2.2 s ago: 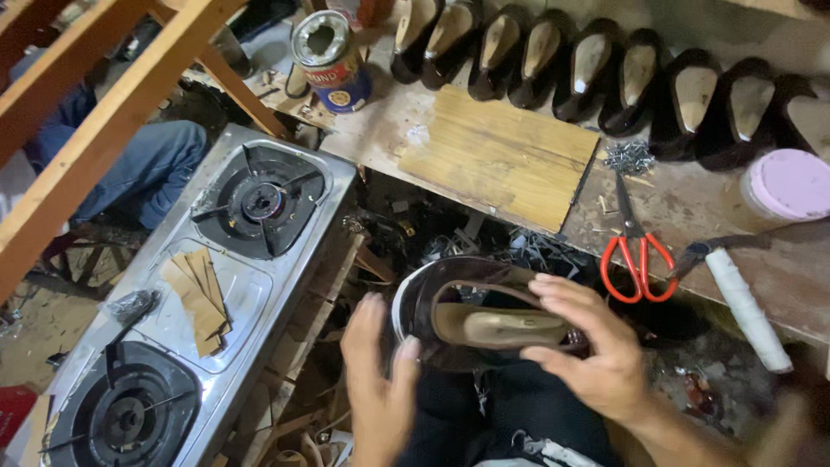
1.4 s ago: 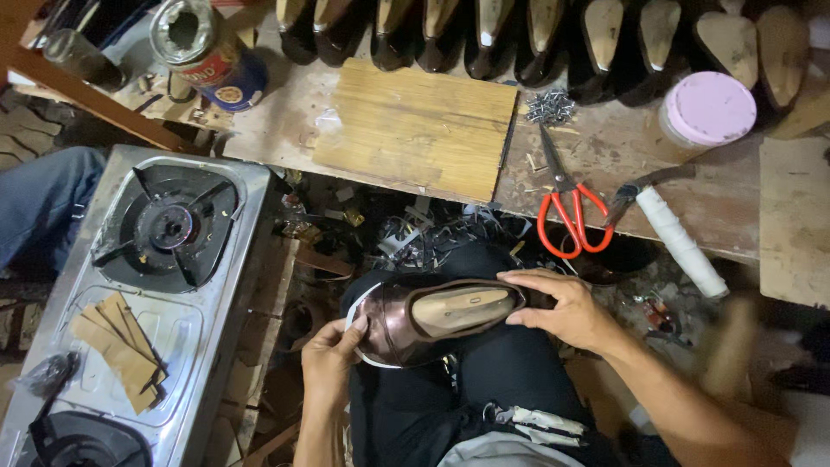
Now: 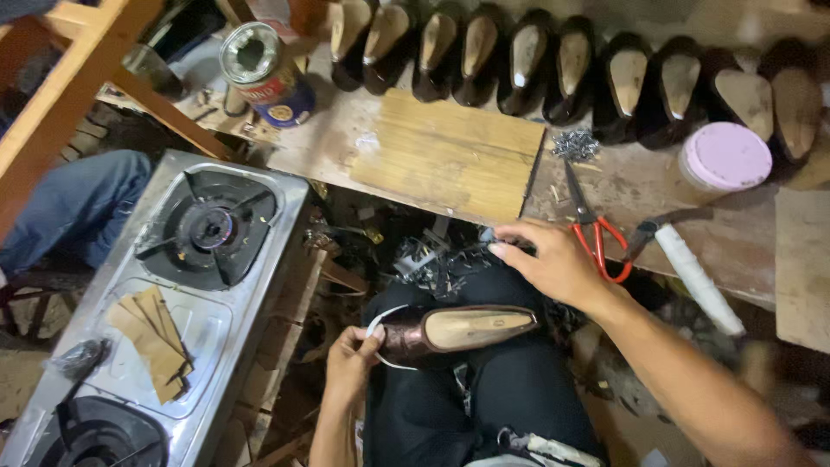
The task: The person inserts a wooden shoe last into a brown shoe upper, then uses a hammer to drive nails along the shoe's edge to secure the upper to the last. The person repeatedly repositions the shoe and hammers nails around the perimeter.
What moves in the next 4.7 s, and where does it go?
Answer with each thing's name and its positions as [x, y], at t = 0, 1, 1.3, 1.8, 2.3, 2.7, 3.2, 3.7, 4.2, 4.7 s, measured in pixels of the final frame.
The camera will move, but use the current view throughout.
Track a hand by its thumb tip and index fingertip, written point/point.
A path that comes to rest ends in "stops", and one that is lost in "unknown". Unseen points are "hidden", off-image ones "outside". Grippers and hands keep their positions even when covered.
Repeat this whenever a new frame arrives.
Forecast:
glossy brown shoe upper: [415, 337] [416, 329] [413, 329] [412, 333] [391, 310] [391, 310] [413, 338] [470, 349] [475, 352] [464, 351]
wooden shoe last: [473, 327] [467, 323] [463, 325] [453, 328] [422, 331] stops
small clear plastic strip: hidden hidden hidden hidden [423, 310] [439, 325] [490, 319] [561, 326] [554, 322] [554, 324]
left hand: [381, 327]/[377, 334] [386, 321]/[383, 334] [385, 320]/[382, 330] [371, 319]/[357, 307] [407, 318]/[417, 296] [429, 341]/[433, 314] [391, 341]/[372, 331] [432, 371]/[429, 362] [438, 374]/[438, 365] [419, 373]/[419, 367]
right hand: [497, 250]/[501, 233] [467, 144]/[468, 121] [461, 140]/[467, 134] [445, 163]/[449, 160] [433, 322]/[425, 299] [452, 321]/[449, 319] [508, 310]/[511, 308] [584, 327]/[590, 326] [564, 318]/[576, 319] [563, 320]/[575, 320]

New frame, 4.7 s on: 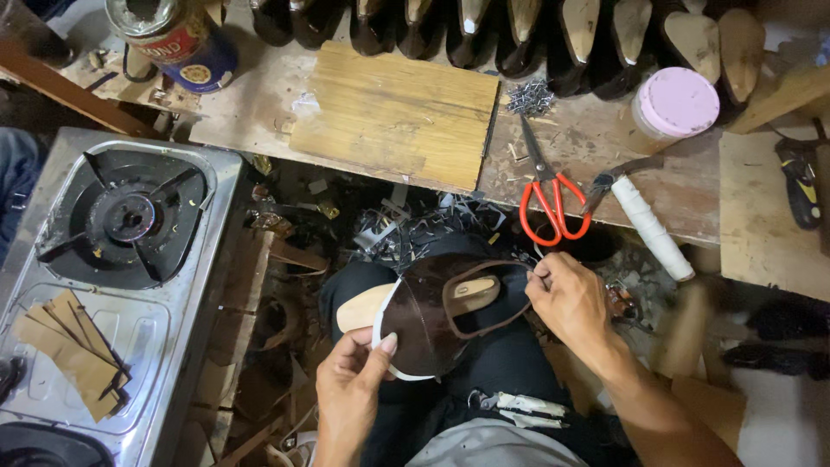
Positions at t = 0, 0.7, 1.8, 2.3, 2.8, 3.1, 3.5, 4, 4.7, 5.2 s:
glossy brown shoe upper: [433, 315] [377, 317] [374, 313] [377, 314] [380, 313] [373, 312] [375, 314] [371, 312] [377, 311] [386, 316]
wooden shoe last: [370, 307] [425, 301] [419, 291] [402, 290] [395, 290] [385, 288] [412, 291] [412, 287] [427, 317] [427, 341]
left hand: [389, 342]/[390, 336] [339, 330]/[341, 330] [341, 325]/[338, 330] [346, 327]/[343, 332] [348, 329]/[345, 332] [343, 323]/[342, 329] [338, 318]/[338, 326] [332, 318]/[333, 322] [316, 351]/[320, 355] [317, 363]/[320, 365]
right hand: [530, 273]/[542, 272] [512, 285]/[509, 272] [490, 305]/[496, 281] [495, 295]/[508, 296] [499, 292]/[509, 292] [494, 291]/[503, 290] [502, 306]/[504, 272] [496, 291]/[495, 273] [524, 306]/[498, 271] [509, 317]/[498, 292]

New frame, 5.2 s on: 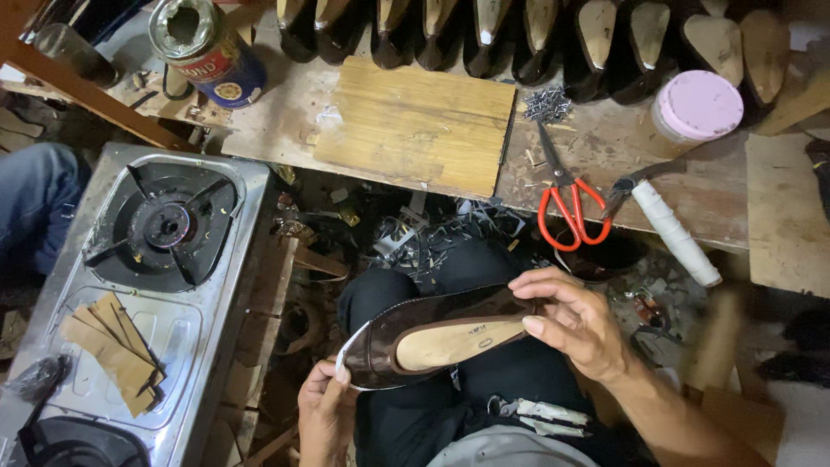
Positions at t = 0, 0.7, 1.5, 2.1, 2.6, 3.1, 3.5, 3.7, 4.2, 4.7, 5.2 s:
glossy brown shoe upper: [409, 322] [411, 327] [410, 326] [408, 329] [407, 327] [407, 333] [421, 342] [425, 337] [420, 405] [429, 406] [470, 354]
wooden shoe last: [454, 342] [454, 358] [470, 293] [463, 322] [461, 321] [463, 308] [461, 281] [452, 274] [448, 382] stops
hammer pliers with white-wrapped handles: [542, 414] [542, 414] [542, 414] [542, 414] [542, 414] [542, 414] [542, 414] [542, 414] [542, 414] [542, 414] [543, 392]
left hand: [341, 369]/[344, 370] [339, 374]/[341, 376] [365, 353]/[368, 355] [364, 371]/[364, 372] [362, 370]/[364, 373] [367, 359]/[371, 360] [390, 368]/[397, 368] [398, 369]/[409, 373] [424, 357]/[426, 325] [429, 349]/[427, 325] [434, 347]/[427, 320]
right hand: [532, 324]/[521, 299] [545, 370]/[520, 332] [532, 288]/[538, 270] [505, 308]/[501, 272] [503, 302]/[501, 274] [505, 287]/[513, 253] [435, 374]/[422, 353] [449, 354]/[439, 336] [441, 359]/[438, 334] [452, 353]/[446, 323] [544, 401]/[531, 360]

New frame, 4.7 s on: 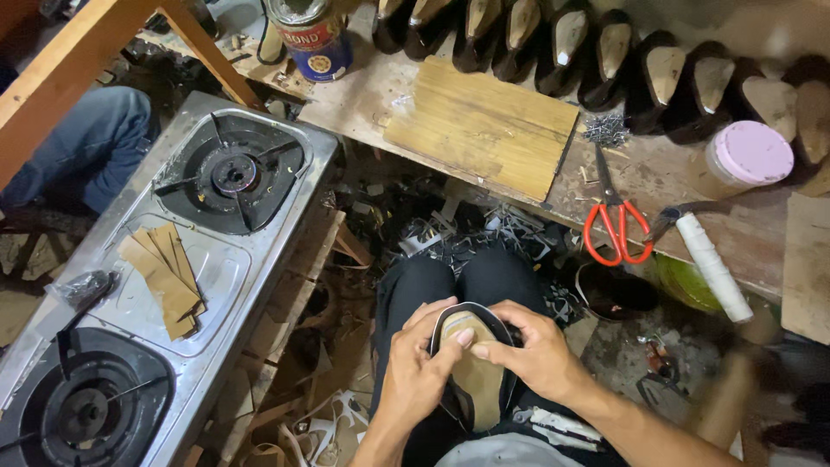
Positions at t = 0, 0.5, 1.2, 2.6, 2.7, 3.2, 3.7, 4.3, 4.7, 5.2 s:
glossy brown shoe upper: [453, 396] [505, 351] [545, 384] [514, 358] [511, 356] [497, 346] [496, 334] [489, 325] [481, 316] [487, 345]
wooden shoe last: [477, 374] [481, 368] [530, 406] [509, 392] [506, 394] [486, 393] [490, 391] [480, 378] [474, 370] [462, 357]
hammer pliers with white-wrapped handles: [560, 427] [557, 411] [624, 422] [552, 377] [549, 372] [532, 377] [505, 365] [503, 362] [500, 356] [519, 421]
left hand: [466, 338]/[464, 318] [471, 337]/[466, 312] [544, 410]/[535, 364] [490, 361]/[512, 335] [487, 364]/[505, 337] [463, 352]/[464, 338] [470, 365]/[481, 316] [455, 352]/[464, 305] [448, 340]/[455, 295] [440, 330]/[426, 292]
right hand: [481, 351]/[478, 323] [556, 422]/[547, 380] [617, 426]/[608, 425] [540, 407]/[550, 394] [544, 402]/[549, 385] [514, 390]/[518, 384] [496, 372]/[508, 368] [490, 365]/[499, 367] [492, 365]/[501, 367] [517, 424]/[533, 423]

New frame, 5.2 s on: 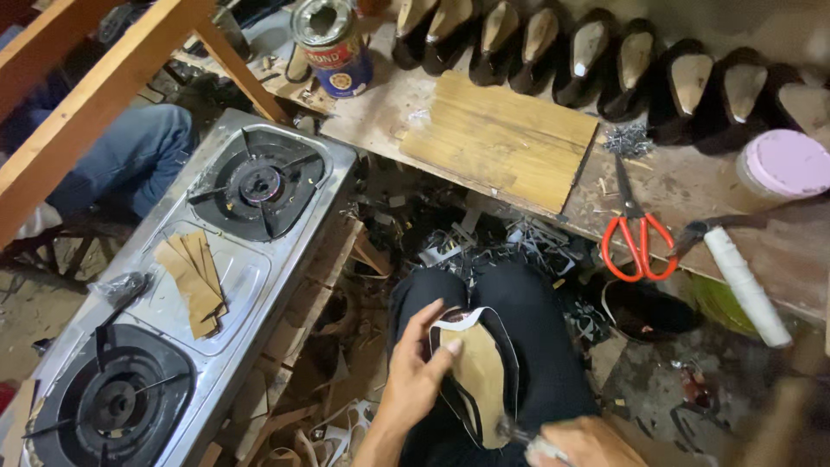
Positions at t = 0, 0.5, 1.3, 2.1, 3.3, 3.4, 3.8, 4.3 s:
glossy brown shoe upper: [503, 363] [497, 354] [441, 384] [440, 393] [488, 416] [491, 418] [504, 425] [543, 294]
wooden shoe last: [477, 374] [523, 341] [463, 367] [471, 384] outside outside outside [514, 328]
hammer pliers with white-wrapped handles: [538, 446] hidden hidden hidden hidden hidden hidden outside
left hand: [455, 345]/[442, 305] [413, 299]/[394, 263] [411, 352]/[418, 337] [412, 368]/[417, 352] [438, 420]/[440, 428] [442, 422]/[451, 422] [450, 435]/[532, 416] [515, 381]/[481, 343]
right hand: [537, 449]/[554, 449] [579, 381]/[557, 370] [507, 438]/[520, 394] [516, 452]/[526, 404] [546, 413]/[544, 411] [546, 416]/[541, 415] [546, 424]/[526, 410] outside/[558, 456]

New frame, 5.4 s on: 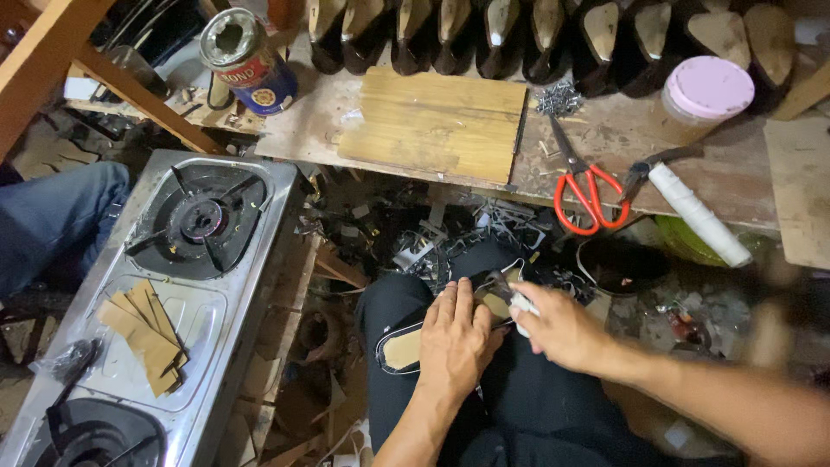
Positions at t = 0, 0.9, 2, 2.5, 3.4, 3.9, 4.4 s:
glossy brown shoe upper: [493, 288] [509, 282] [408, 348] [444, 280] [458, 293] [444, 283] [444, 271]
wooden shoe last: [415, 344] [421, 341] [417, 319] [449, 305] [434, 279] [458, 287] [458, 288]
hammer pliers with white-wrapped handles: [520, 305] [540, 308] [565, 347] [485, 373] [473, 360] [462, 342] [469, 354]
left hand: [499, 333]/[477, 303] [502, 338]/[486, 307] [520, 296]/[496, 281] [412, 351]/[395, 318] [424, 367]/[414, 332] [406, 344]/[399, 313] [416, 325]/[410, 296]
right hand: [513, 308]/[508, 287] [529, 316]/[527, 326] [560, 348]/[544, 354] [481, 378]/[475, 382] [479, 372]/[460, 335] [467, 355]/[465, 340] [472, 365]/[481, 363]

